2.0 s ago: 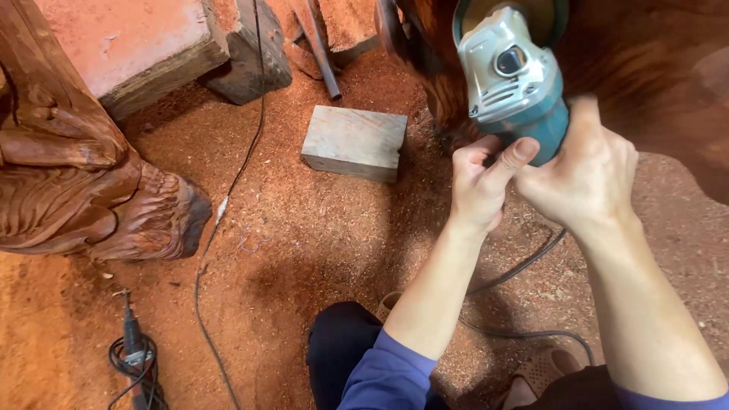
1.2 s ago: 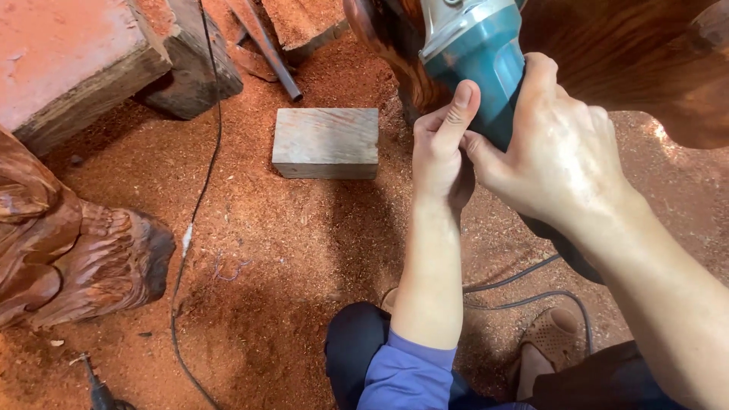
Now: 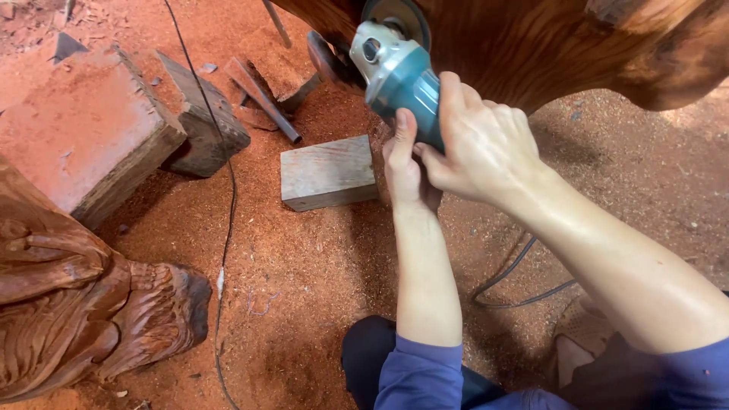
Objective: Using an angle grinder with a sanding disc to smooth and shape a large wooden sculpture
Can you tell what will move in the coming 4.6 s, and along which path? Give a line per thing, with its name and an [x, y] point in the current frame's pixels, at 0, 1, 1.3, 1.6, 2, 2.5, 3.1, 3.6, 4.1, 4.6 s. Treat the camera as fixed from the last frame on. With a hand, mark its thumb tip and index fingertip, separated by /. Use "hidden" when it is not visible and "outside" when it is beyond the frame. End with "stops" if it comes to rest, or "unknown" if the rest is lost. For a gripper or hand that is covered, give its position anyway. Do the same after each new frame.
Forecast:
teal angle grinder with sanding disc: [406, 84] [479, 81] [476, 88] [483, 89] [492, 97] [503, 99] [502, 101] [509, 105] [492, 104] [507, 98]
left hand: [401, 116]/[431, 108] [512, 100]/[505, 126] [510, 104]/[503, 122] [515, 103]/[509, 123] [520, 111]/[517, 129] [534, 117]/[522, 120] [533, 118]/[522, 134] [544, 124]/[531, 122] [521, 121]/[517, 134] [528, 127]/[517, 121]
right hand: [431, 140]/[456, 83] [484, 118]/[508, 82] [479, 127]/[499, 87] [489, 125]/[510, 85] [497, 137]/[520, 95] [499, 127]/[519, 89] [505, 129]/[521, 98] [507, 124]/[529, 88] [501, 135]/[515, 102] [503, 116]/[537, 83]

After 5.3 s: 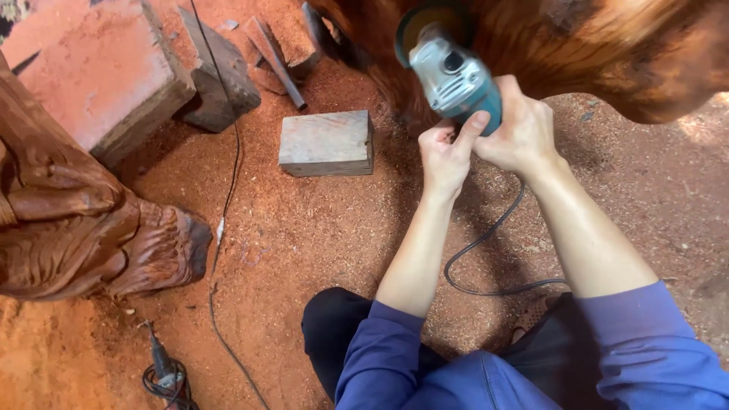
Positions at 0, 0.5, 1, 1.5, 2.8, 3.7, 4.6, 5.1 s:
teal angle grinder with sanding disc: [465, 91] [472, 88] [451, 87] [429, 84] [403, 182] [420, 118] [409, 111] [390, 107]
left hand: [483, 120]/[480, 124] [484, 125]/[481, 110] [468, 112]/[463, 115] [448, 110]/[449, 129] [428, 247]/[399, 221] [401, 190]/[372, 156] [379, 179]/[353, 140] [360, 178]/[333, 137]
right hand: [471, 120]/[494, 90] [472, 117]/[492, 92] [461, 112]/[478, 90] [439, 119]/[471, 95] [414, 196]/[395, 167] [483, 95]/[409, 73] [472, 96]/[393, 72] [450, 92]/[372, 77]

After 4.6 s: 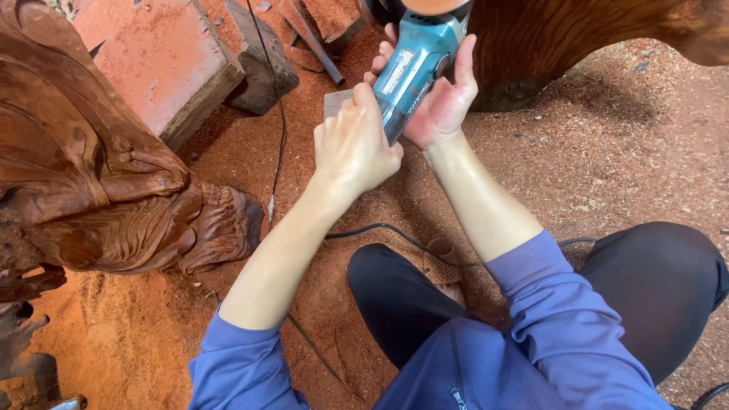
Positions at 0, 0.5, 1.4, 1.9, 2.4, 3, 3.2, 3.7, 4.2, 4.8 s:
teal angle grinder with sanding disc: [412, 66] [392, 64] [392, 81] [418, 172] [439, 134] [524, 71] [514, 70] [515, 74] [502, 67] [499, 61]
left hand: [387, 142]/[359, 103] [368, 141]/[338, 101] [366, 162]/[340, 109] [426, 253]/[409, 234] [464, 169]/[458, 171] [545, 102]/[536, 101] [536, 100]/[529, 107] [538, 98]/[531, 102] [525, 92]/[521, 97] [518, 95]/[513, 88]
right hand: [478, 41]/[392, 26] [453, 40]/[371, 33] [455, 51]/[388, 34] [396, 211]/[398, 188] [451, 175]/[463, 132] [518, 107]/[543, 77] [512, 112]/[535, 79] [514, 118]/[539, 78] [512, 111]/[532, 66] [513, 100]/[530, 66]

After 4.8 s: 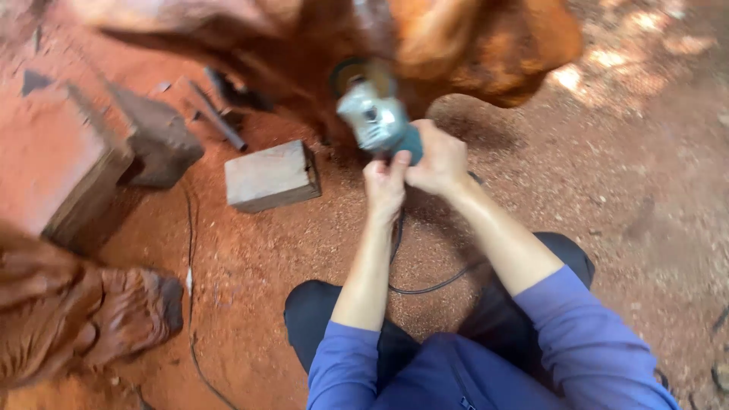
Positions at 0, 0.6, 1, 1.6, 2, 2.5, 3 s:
teal angle grinder with sanding disc: [385, 130] [386, 134] [396, 133] [416, 139] [404, 143] [413, 141] [416, 138]
left hand: [405, 155]/[402, 149] [403, 153]/[399, 145] [409, 162]/[408, 142] [430, 163]/[434, 156] [419, 165]/[416, 164] [421, 159]/[421, 162] [418, 155]/[406, 176]
right hand: [404, 159]/[411, 130] [392, 160]/[407, 134] [391, 160]/[407, 133] [426, 161]/[432, 138] [402, 164]/[424, 130] [429, 160]/[442, 126] [428, 165]/[449, 129]

